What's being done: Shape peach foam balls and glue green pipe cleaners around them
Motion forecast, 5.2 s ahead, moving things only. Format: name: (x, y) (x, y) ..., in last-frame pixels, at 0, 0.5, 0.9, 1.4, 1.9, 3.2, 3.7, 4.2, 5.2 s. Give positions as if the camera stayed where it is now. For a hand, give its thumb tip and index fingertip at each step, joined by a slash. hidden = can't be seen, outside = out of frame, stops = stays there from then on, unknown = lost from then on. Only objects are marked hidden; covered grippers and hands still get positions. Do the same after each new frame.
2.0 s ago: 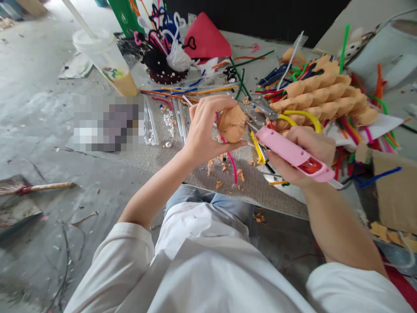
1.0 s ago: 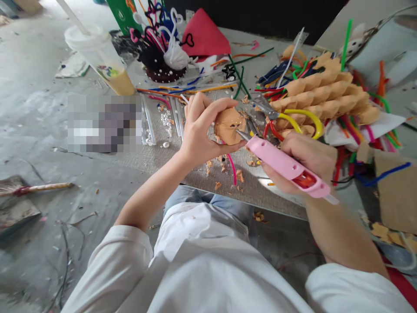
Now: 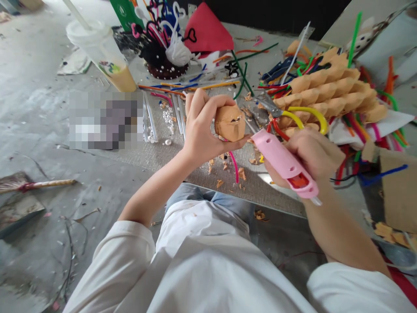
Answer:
pink hot glue gun: (283, 162) (290, 162) (293, 160) (275, 133) (253, 169) stops
scissors with red and yellow handles: (280, 114) (280, 114) (280, 114) (280, 114) (280, 114) hidden (269, 123) (261, 128) (253, 129)
peach foam ball: (230, 123) (232, 129) (233, 129) (232, 128) (233, 123) (225, 115) (223, 114) (218, 116) (216, 113)
left hand: (247, 151)/(232, 104) (249, 155)/(239, 114) (249, 159)/(239, 116) (250, 158)/(242, 117) (245, 151)/(242, 105) (229, 150)/(229, 99) (223, 141)/(229, 96) (226, 145)/(220, 98) (232, 133)/(210, 95)
right hand: (272, 153)/(288, 165) (282, 144)/(285, 155) (287, 142)/(286, 154) (262, 141)/(276, 134) (265, 154)/(265, 136) unknown

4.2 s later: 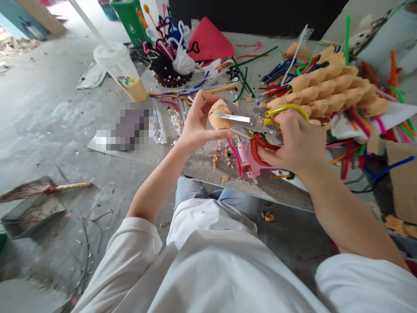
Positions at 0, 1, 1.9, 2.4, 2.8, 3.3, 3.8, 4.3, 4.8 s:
left hand: (228, 141)/(222, 100) (234, 131)/(212, 98) (215, 142)/(225, 107) (216, 141)/(227, 108) (216, 138)/(227, 109) (219, 140)/(226, 110) (223, 140)/(225, 112) (229, 147)/(221, 107) (230, 147)/(218, 106)
right hand: (256, 144)/(267, 125) (250, 140)/(261, 135) (257, 147)/(266, 127) (260, 145)/(269, 131) (261, 142)/(273, 133) (261, 140)/(276, 125) (261, 141)/(274, 130) (256, 143)/(273, 124) (255, 143)/(269, 127)

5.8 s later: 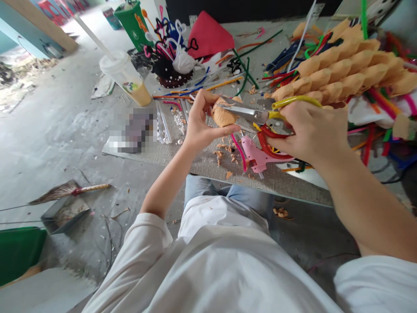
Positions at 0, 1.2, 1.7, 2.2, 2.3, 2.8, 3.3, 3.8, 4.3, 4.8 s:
scissors with red and yellow handles: (260, 116) (259, 119) (257, 120) (290, 91) (290, 94) (265, 118) (262, 116) (262, 117) (283, 99) (262, 120)
left hand: (235, 141)/(218, 105) (238, 139)/(219, 101) (238, 137)/(219, 101) (235, 139)/(226, 94) (235, 140)/(227, 95) (235, 143)/(225, 100) (237, 143)/(226, 102) (239, 138)/(228, 105) (235, 141)/(225, 98) (236, 144)/(226, 100)
right hand: (262, 129)/(283, 119) (256, 136)/(275, 114) (253, 133)/(273, 119) (274, 109)/(292, 87) (275, 111)/(293, 85) (261, 131)/(280, 110) (259, 131)/(277, 112) (261, 130)/(276, 117) (266, 118)/(291, 97) (256, 131)/(276, 111)

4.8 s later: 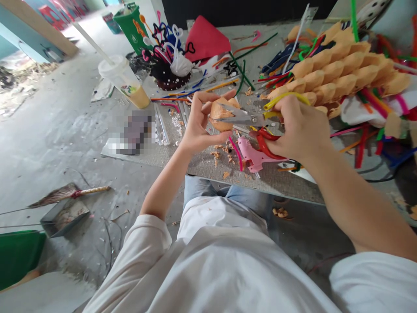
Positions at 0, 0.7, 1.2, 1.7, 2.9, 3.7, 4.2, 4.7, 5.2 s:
scissors with red and yellow handles: (257, 121) (254, 122) (255, 118) (255, 120) (261, 116) (259, 118) (268, 113) (274, 110) (261, 119)
left hand: (231, 145)/(220, 103) (230, 144)/(215, 103) (231, 141)/(218, 103) (229, 142)/(219, 102) (216, 142)/(216, 97) (215, 131)/(227, 107) (214, 146)/(221, 97) (208, 138)/(215, 95) (211, 136)/(217, 108)
right hand: (251, 132)/(270, 112) (261, 133)/(269, 119) (267, 125)/(270, 123) (249, 132)/(268, 113) (253, 127)/(272, 109) (257, 128)/(271, 119) (253, 127)/(271, 110) (258, 119)/(272, 109) (250, 131)/(271, 116)

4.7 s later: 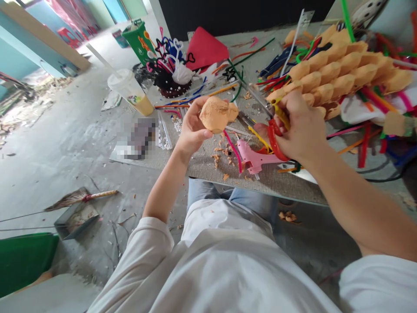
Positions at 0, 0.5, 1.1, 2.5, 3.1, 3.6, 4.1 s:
scissors with red and yellow handles: (270, 113) (258, 122) (256, 121) (271, 108) (255, 125) (255, 123) (285, 93)
left hand: (206, 142)/(212, 101) (209, 140)/(215, 114) (212, 141)/(215, 111) (210, 141)/(214, 102) (212, 143)/(221, 103) (215, 144)/(218, 99) (208, 141)/(213, 98)
right hand: (255, 122)/(270, 112) (248, 133)/(269, 118) (249, 136)/(268, 120) (252, 124)/(272, 113) (243, 134)/(263, 120) (248, 137)/(264, 123) (264, 110)/(285, 105)

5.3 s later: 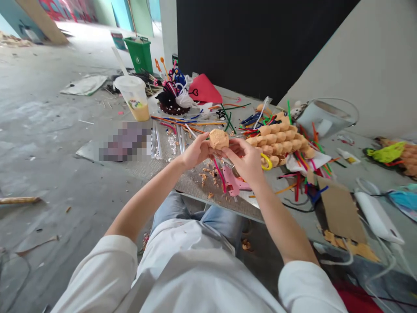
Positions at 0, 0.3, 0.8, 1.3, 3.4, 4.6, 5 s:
scissors with red and yellow handles: (261, 159) (261, 159) (261, 159) (261, 159) (236, 122) (237, 126) (237, 126)
peach foam ball: (218, 140) (224, 140) (221, 145) (223, 144) (197, 136) hidden (198, 132)
green pipe cleaner: (289, 111) (289, 111) (289, 111) (289, 111) (289, 111) (288, 93) (245, 148)
left hand: (210, 132)/(223, 153) (214, 134)/(216, 140) (221, 150)/(218, 135) (222, 150)/(218, 137) (196, 136)/(196, 134) (219, 145)/(226, 141) (231, 144)/(232, 133)
right hand: (221, 147)/(225, 144) (229, 143)/(229, 150) (228, 146)/(229, 157) (228, 148)/(230, 157) (231, 125)/(240, 119) (279, 112)/(270, 119) (248, 149)/(244, 150)

